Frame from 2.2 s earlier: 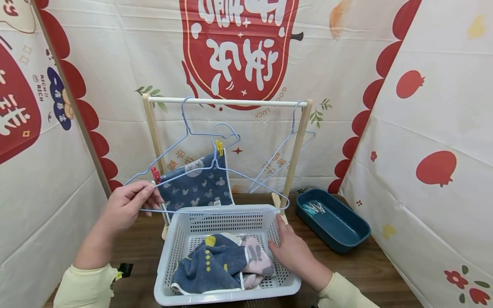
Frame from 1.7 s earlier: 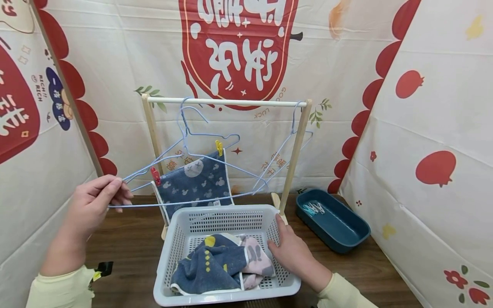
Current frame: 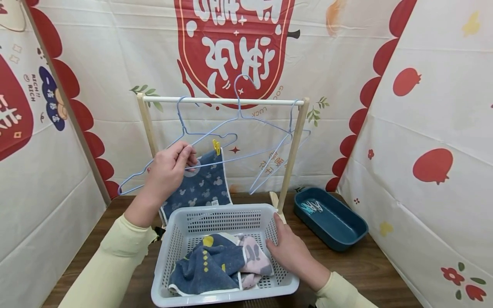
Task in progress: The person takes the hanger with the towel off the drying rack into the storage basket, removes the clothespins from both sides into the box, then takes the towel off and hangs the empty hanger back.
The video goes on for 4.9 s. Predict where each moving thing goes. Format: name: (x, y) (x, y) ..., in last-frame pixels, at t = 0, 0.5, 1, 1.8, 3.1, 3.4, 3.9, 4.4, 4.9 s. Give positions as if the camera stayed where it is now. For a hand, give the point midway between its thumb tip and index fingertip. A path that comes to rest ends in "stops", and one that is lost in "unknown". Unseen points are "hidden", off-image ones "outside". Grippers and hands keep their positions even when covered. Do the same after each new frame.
blue wire hanger: (240, 129) (253, 140) stops
left hand: (201, 153) (217, 162) (224, 169) (221, 170) (148, 165) (150, 168) (156, 170) (155, 170) (151, 169)

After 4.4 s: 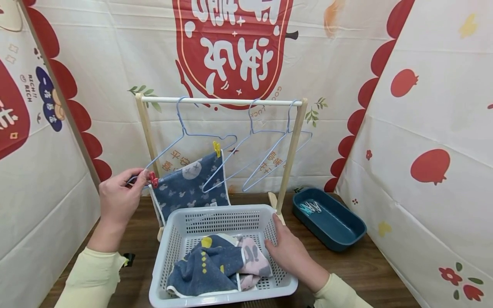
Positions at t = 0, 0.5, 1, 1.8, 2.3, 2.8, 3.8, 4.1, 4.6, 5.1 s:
blue wire hanger: (186, 145) (184, 142) (176, 135) (153, 127) (154, 134) (170, 154) (212, 176) (222, 176) (235, 183) (238, 186)
blue towel with mouse pattern: (192, 185) (191, 184) (187, 181) (187, 177) (189, 191) (195, 214) (213, 227) (220, 225) (228, 226) (229, 230)
yellow clothespin: (217, 149) (218, 147) (215, 140) (210, 132) (219, 147) (230, 177) (261, 207) (267, 201) (276, 206) (277, 210)
red clothespin: (154, 181) (150, 179) (141, 176) (120, 178) (113, 184) (118, 193) (156, 205) (170, 204) (186, 209) (188, 212)
left hand: (154, 171) (149, 170) (138, 166) (113, 165) (108, 169) (119, 177) (161, 191) (173, 192) (189, 198) (193, 201)

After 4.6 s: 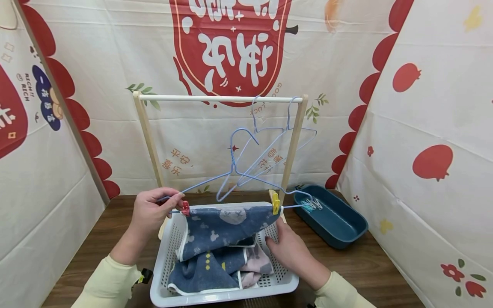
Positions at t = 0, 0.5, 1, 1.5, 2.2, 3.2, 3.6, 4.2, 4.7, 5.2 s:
right hand: (275, 225) (275, 225) (283, 224) (293, 214) (283, 205) (281, 208) (281, 208) (282, 206) stops

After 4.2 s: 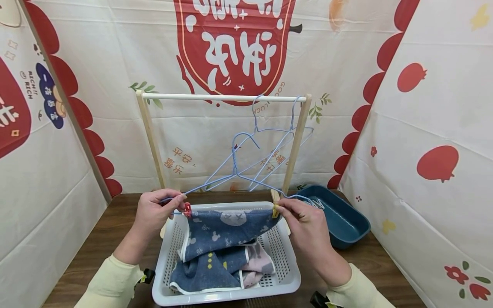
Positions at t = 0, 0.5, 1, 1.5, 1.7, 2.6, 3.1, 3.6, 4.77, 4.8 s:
yellow clothespin: (276, 210) (276, 209) (277, 207) (281, 207) (284, 204) (317, 184) (319, 185) (313, 190) (313, 208) (313, 209)
right hand: (285, 206) (286, 204) (287, 204) (290, 203) (293, 199) (325, 179) (326, 185) (320, 191) (323, 209) (323, 209)

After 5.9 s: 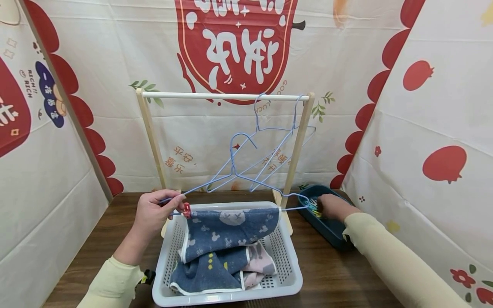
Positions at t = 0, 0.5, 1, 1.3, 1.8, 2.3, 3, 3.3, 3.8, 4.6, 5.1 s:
blue towel with mouse pattern: (227, 229) (227, 229) (227, 229) (227, 229) (227, 229) (223, 231) (206, 241) (204, 241) (203, 240) stops
right hand: (328, 210) (321, 199) (317, 184) (311, 183) (290, 196) (250, 212) (205, 211) (198, 212) stops

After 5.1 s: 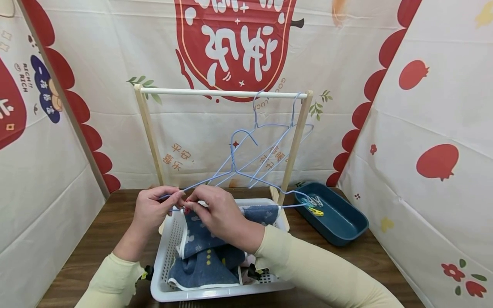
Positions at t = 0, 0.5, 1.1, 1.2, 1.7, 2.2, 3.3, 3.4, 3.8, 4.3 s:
blue towel with mouse pattern: (200, 234) (202, 235) (205, 235) (206, 234) (211, 230) (222, 226) stops
red clothespin: (186, 208) (197, 202) (205, 205) (207, 204) (219, 203) (237, 189) (306, 167) (307, 167) (314, 174) (321, 188)
right hand: (195, 205) (201, 205) (207, 207) (209, 207) (220, 201) (240, 189) (310, 168) (312, 170) (321, 179) (329, 193)

